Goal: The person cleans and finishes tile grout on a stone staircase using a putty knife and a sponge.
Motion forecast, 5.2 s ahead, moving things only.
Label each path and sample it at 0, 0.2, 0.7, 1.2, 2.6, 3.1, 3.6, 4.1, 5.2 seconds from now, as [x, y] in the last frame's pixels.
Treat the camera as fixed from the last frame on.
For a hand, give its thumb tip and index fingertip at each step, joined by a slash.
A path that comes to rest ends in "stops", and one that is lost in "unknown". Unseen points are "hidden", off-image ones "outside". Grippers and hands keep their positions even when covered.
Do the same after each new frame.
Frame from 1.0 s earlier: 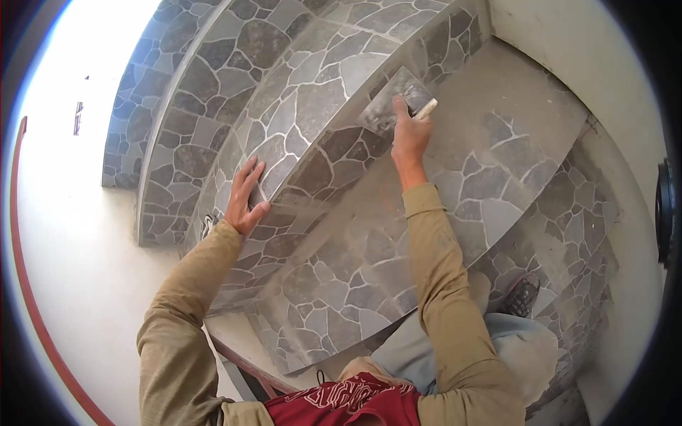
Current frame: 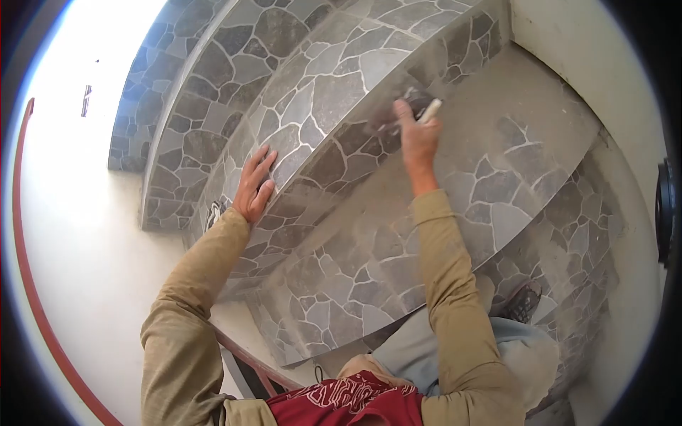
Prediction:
wide metal putty knife with pale handle: [405, 106] [323, 171] outside hidden hidden hidden [537, 57] [537, 79] [549, 71]
black and white patterned rag: [215, 213] [215, 213] [261, 176] [337, 124] [303, 186] [410, 75] [386, 87] [293, 200] [264, 221]
left hand: [271, 185]/[275, 156] [267, 181]/[271, 154] [224, 207]/[214, 193] [335, 142]/[330, 107] [306, 183]/[292, 141] [410, 77]/[390, 41] [385, 96]/[366, 58] [296, 193]/[276, 160] [276, 221]/[253, 189]
right hand: [384, 112]/[390, 129] [329, 163]/[347, 165] outside unknown

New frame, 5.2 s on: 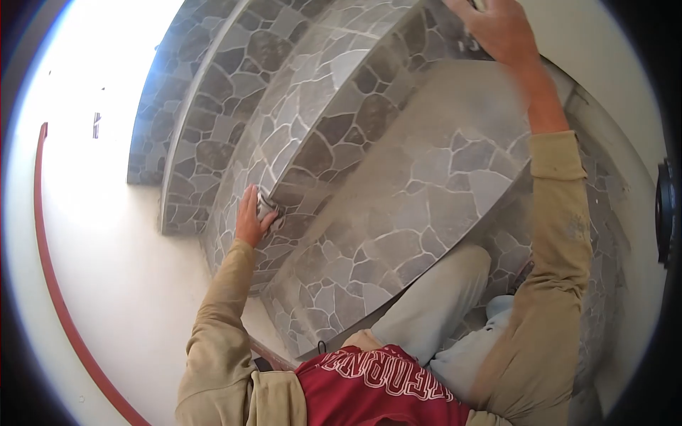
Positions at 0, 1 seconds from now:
wide metal putty knife with pale handle: [459, 29] [365, 5]
black and white patterned rag: [266, 209] [365, 58]
left hand: [278, 209]/[256, 182] [374, 69]/[343, 48]
right hand: [450, 0]/[468, 18] outside

